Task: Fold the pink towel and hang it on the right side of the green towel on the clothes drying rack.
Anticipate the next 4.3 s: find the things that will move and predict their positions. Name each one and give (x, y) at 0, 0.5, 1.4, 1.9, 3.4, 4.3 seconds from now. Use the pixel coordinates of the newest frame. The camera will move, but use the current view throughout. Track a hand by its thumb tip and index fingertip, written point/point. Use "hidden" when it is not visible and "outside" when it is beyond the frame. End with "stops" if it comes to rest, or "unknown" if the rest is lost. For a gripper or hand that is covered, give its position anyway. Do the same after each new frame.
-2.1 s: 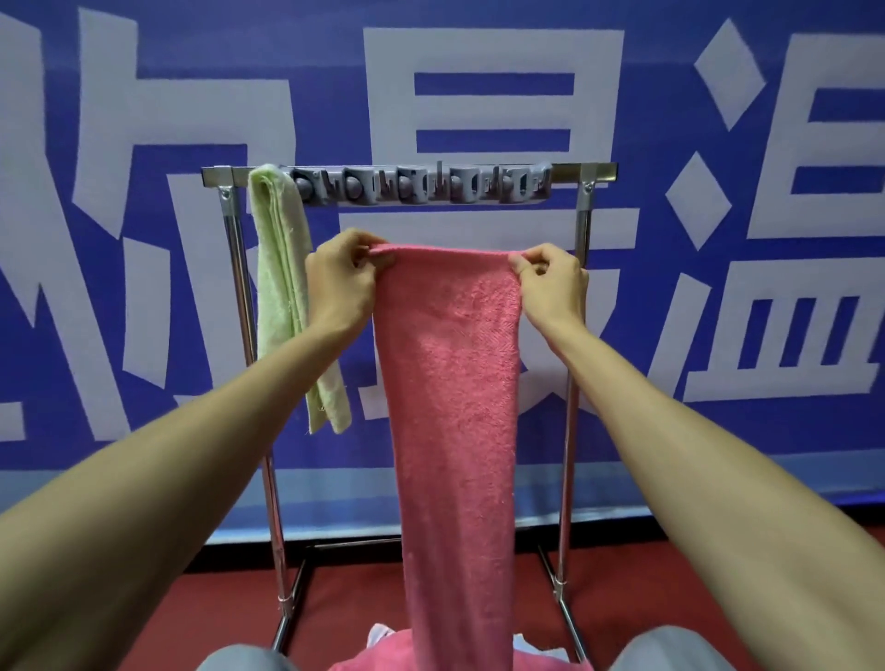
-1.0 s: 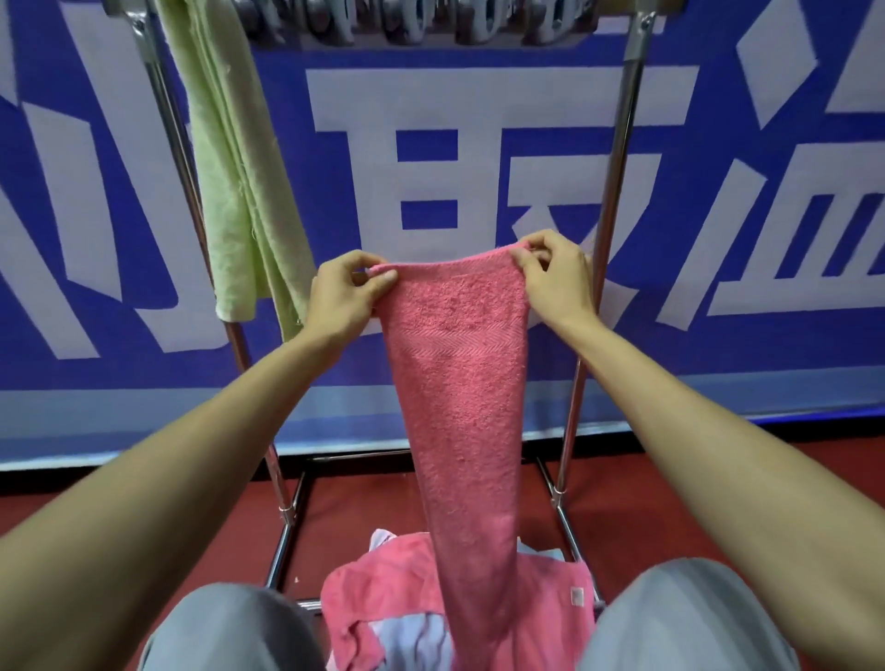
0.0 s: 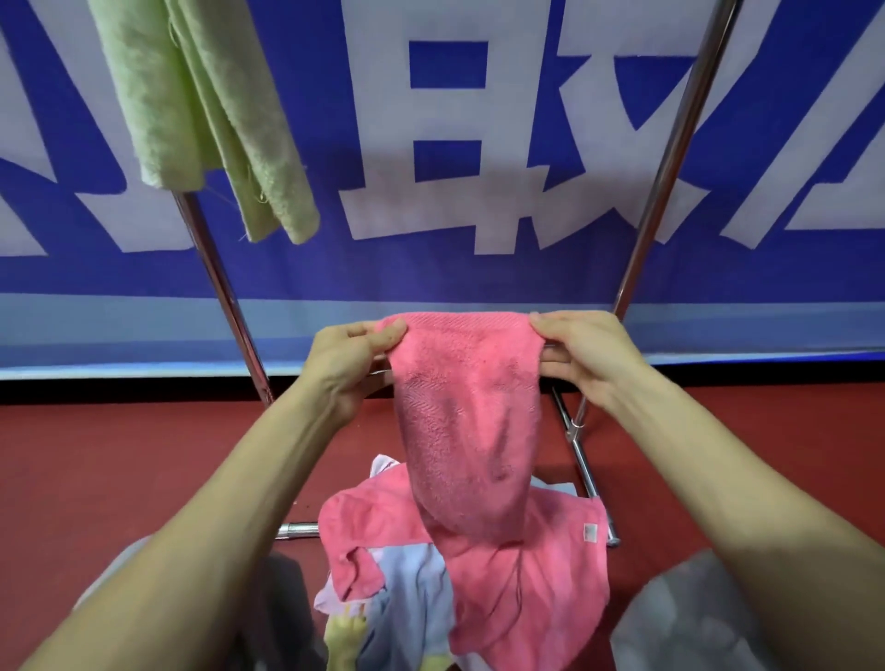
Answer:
pink terry towel: (467, 426) (450, 452) (473, 439) (474, 420) (481, 244) (515, 254)
left hand: (410, 326)/(408, 329) (452, 345)/(445, 340) (422, 386)/(480, 333) (468, 354)/(471, 322) outside outside
right hand: (526, 321)/(520, 327) (461, 343)/(455, 347) (475, 342)/(475, 339) (501, 334)/(484, 330) outside outside

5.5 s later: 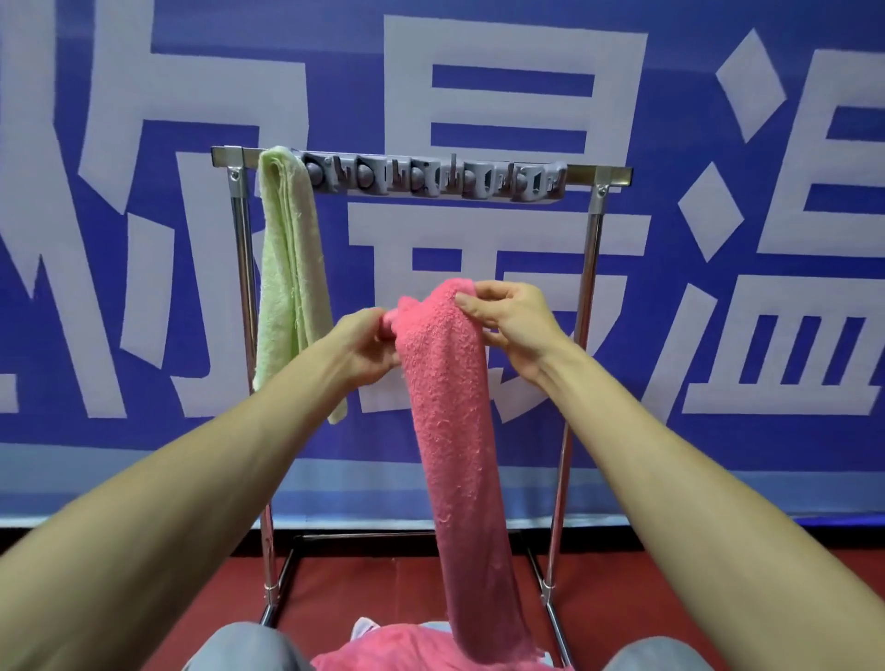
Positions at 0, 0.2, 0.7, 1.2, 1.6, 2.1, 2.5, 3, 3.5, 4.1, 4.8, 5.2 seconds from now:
pink terry towel: (459, 450) (451, 433) (459, 464) (461, 459) (461, 465) (495, 485) (474, 451) (439, 431) (436, 334) (383, 339) (334, 277) (347, 292)
left hand: (398, 331)/(397, 320) (426, 337)/(432, 364) (461, 331)/(466, 333) (444, 310)/(432, 318) (412, 313)/(421, 340) (471, 366)/(476, 381) (472, 324)/(487, 336) (466, 297)/(467, 315) (421, 281)/(428, 289) (367, 231)/(386, 234) (330, 154)/(331, 166) (334, 197)/(336, 211)
right hand: (456, 299)/(450, 296) (456, 287)/(455, 281) (494, 288)/(488, 297) (482, 347)/(474, 356) (464, 335)/(464, 330) (499, 326)/(507, 321) (522, 345)/(528, 340) (476, 308)/(454, 328) (455, 258)/(443, 262) (417, 203)/(414, 205) (338, 172)/(349, 187) (345, 191)/(354, 204)

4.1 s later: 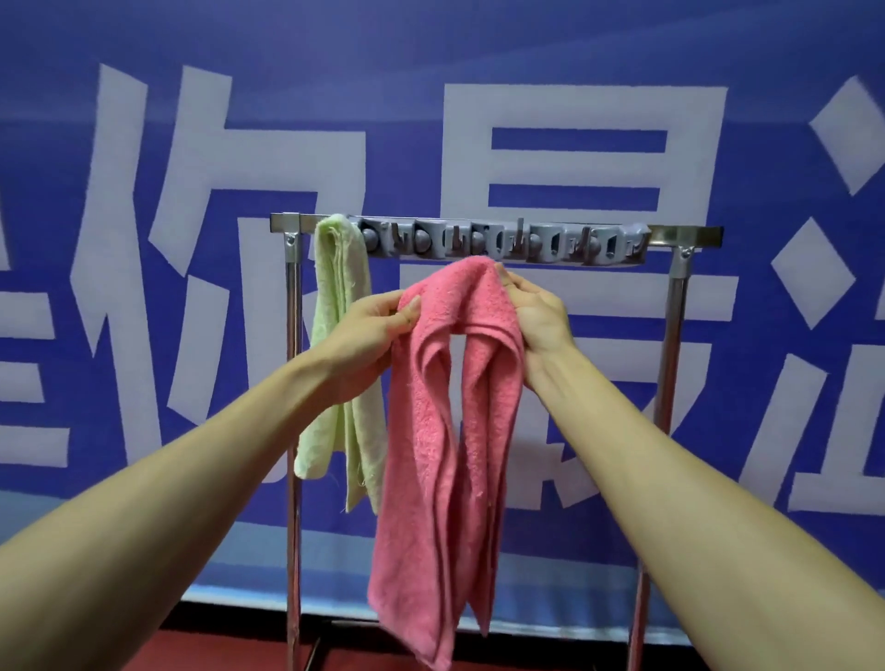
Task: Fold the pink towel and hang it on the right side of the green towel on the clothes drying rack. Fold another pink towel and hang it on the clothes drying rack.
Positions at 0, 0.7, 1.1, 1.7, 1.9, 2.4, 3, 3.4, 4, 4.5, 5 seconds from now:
pink terry towel: (442, 436) (387, 355) (400, 371) (398, 456) stops
left hand: (427, 306)/(447, 307) (387, 220)/(387, 232) (389, 262)/(390, 276) (352, 269)/(369, 272) (383, 309)/(398, 309) (496, 550)/(499, 539) outside outside outside outside/(503, 662) (475, 661)/(485, 627)
right hand: (484, 274)/(479, 276) (394, 237)/(403, 251) (400, 256)/(408, 268) (436, 287)/(431, 282) (451, 309)/(443, 305) (549, 525)/(542, 521) outside outside outside outside (489, 647)/(479, 649)

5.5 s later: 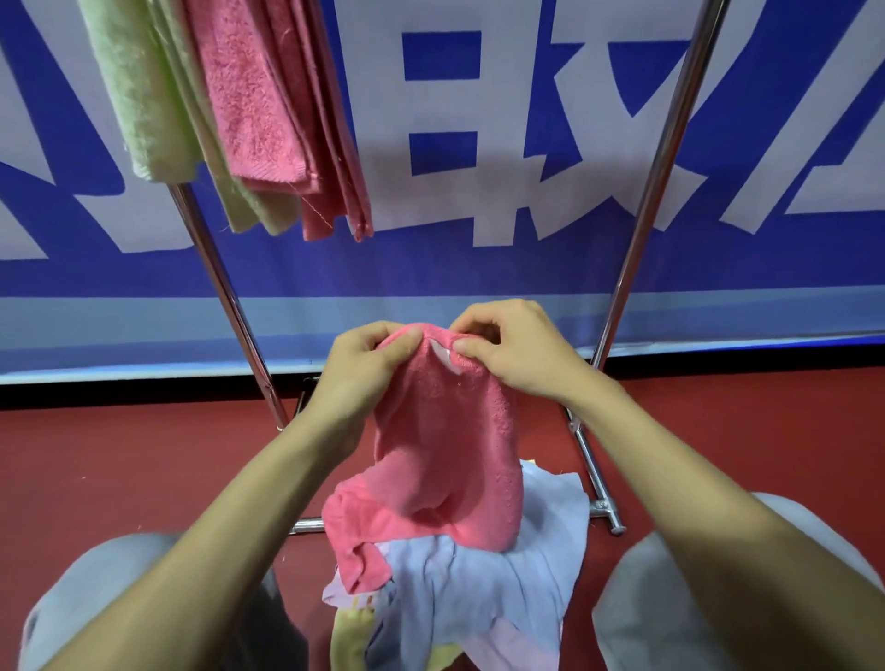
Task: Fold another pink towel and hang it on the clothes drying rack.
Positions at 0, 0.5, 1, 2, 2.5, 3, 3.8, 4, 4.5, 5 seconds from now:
pink terry towel with white label: (440, 457) (407, 434) (414, 439) (435, 480) (440, 485) (436, 469) (447, 443) (441, 442) (438, 405) (442, 274)
left hand: (420, 330)/(432, 345) (334, 297)/(349, 306) (336, 322)/(364, 316) (455, 374)/(464, 377) (447, 381)/(473, 378) (434, 397)/(434, 376) (416, 359)/(410, 351) (403, 344)/(402, 334) (396, 281)/(399, 278) outside
right hand: (454, 341)/(444, 343) (463, 397)/(483, 396) (505, 421)/(511, 414) (461, 376)/(466, 380) (488, 395)/(471, 385) (495, 362)/(481, 362) (539, 318)/(530, 316) (535, 325)/(525, 321) (548, 281)/(546, 260) outside

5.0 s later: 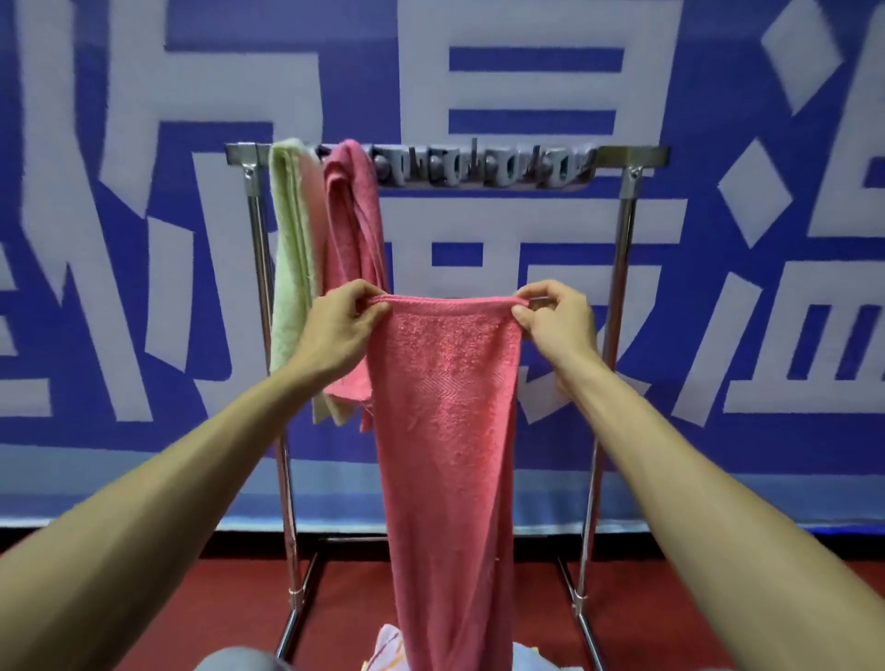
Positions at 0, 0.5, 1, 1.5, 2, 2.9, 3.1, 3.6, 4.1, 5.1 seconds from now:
pink terry towel with white label: (447, 470) (475, 371) (467, 378) (472, 402) (475, 444) (465, 553) (466, 551) (458, 525) (461, 489) (488, 396)
left hand: (386, 302)/(388, 302) (394, 128)/(393, 135) (383, 133)/(385, 132) (399, 192)/(403, 198) (412, 281)/(414, 295) (464, 414)/(467, 414) (459, 410)/(468, 406) (437, 374)/(419, 354) (457, 342)/(464, 331) (484, 154)/(500, 169)
right hand: (515, 310)/(512, 299) (563, 142)/(551, 130) (563, 142)/(551, 134) (560, 204)/(543, 195) (540, 293)/(530, 284) (474, 417)/(470, 411) (477, 404)/(472, 401) (475, 369)/(467, 364) (497, 323)/(482, 316) (539, 181)/(531, 173)

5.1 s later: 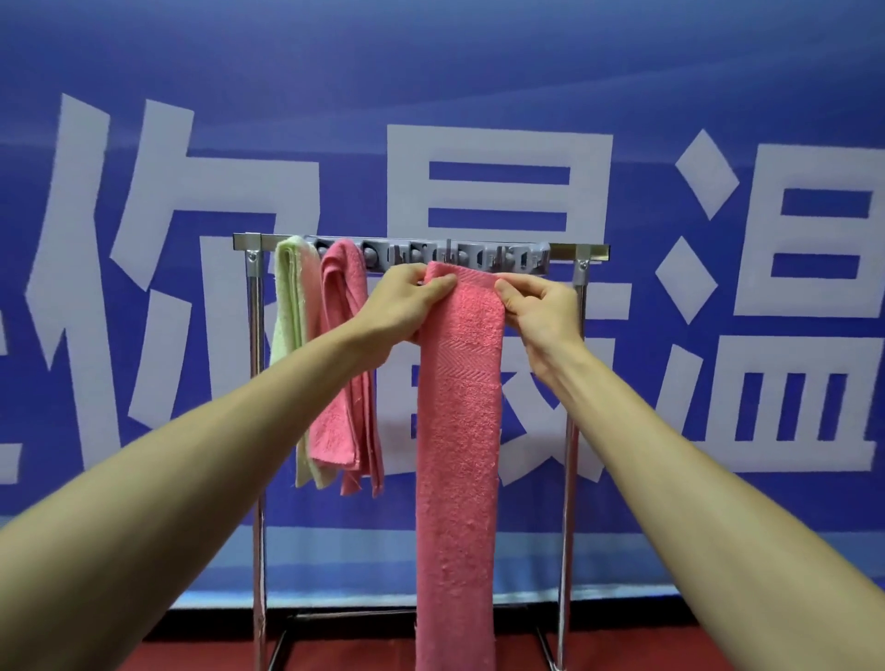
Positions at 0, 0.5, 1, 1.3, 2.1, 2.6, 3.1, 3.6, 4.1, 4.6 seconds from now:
pink terry towel with white label: (458, 463) (452, 468) (428, 518) (438, 532) (468, 516) (467, 489) (442, 479) (448, 505) (481, 505) (466, 494)
left hand: (453, 271)/(466, 280) (432, 276)/(445, 288) (377, 359)/(376, 349) (386, 408)/(397, 402) (468, 411)/(473, 415) (443, 358)/(438, 360) (411, 355)/(407, 357) (410, 361)/(419, 401) (458, 384)/(467, 385) (492, 364)/(501, 378)
right hand: (497, 287)/(491, 280) (506, 322)/(467, 376) (440, 441)/(432, 434) (434, 416)/(429, 412) (487, 360)/(485, 366) (475, 396)/(466, 419) (455, 407)/(458, 410) (456, 365)/(452, 358) (499, 364)/(502, 357) (509, 373)/(518, 376)

